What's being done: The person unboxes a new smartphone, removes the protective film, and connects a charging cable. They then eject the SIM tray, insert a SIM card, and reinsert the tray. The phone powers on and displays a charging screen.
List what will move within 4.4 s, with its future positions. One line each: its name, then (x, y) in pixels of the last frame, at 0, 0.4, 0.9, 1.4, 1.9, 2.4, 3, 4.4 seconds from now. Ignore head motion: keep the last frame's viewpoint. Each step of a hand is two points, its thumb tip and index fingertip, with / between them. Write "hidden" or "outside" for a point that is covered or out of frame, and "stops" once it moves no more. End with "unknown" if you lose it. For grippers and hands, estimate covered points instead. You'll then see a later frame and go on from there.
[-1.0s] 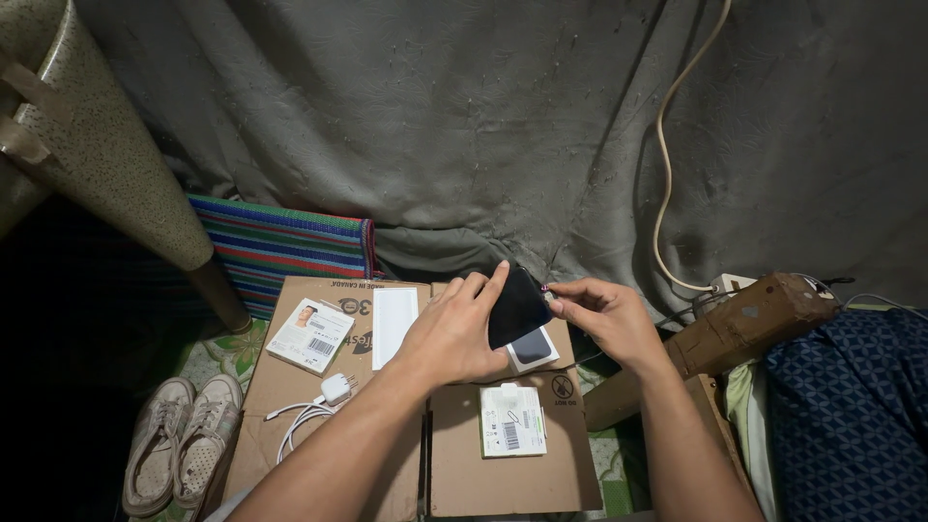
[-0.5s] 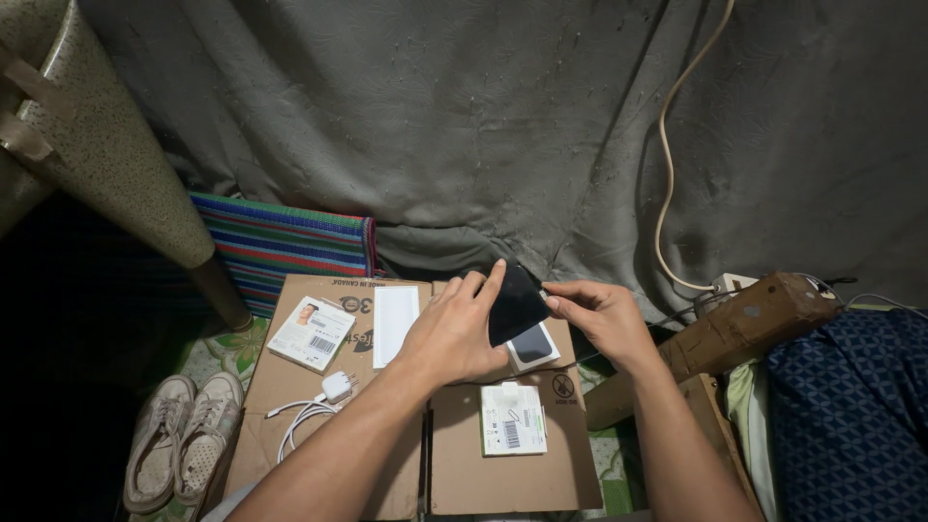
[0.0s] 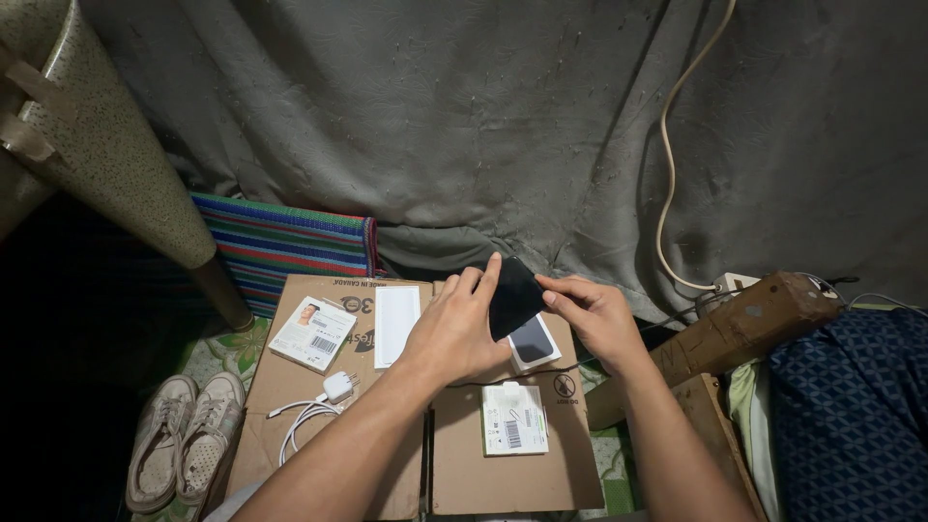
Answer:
black smartphone: (512, 300) (512, 293) (507, 290) (445, 264) (452, 275) (450, 284) (448, 286) (424, 276)
left hand: (512, 346)/(489, 252) (507, 340)/(489, 245) (507, 338)/(482, 243) (476, 265)/(416, 212) (454, 256)/(404, 195) (436, 268)/(426, 214) (434, 263)/(403, 231) (350, 234)/(436, 225)
right hand: (546, 298)/(537, 279) (547, 288)/(546, 280) (537, 287)/(538, 278) (509, 281)/(498, 271) (479, 314)/(482, 309) (485, 315)/(482, 312) (485, 314)/(480, 311) (458, 306)/(446, 299)

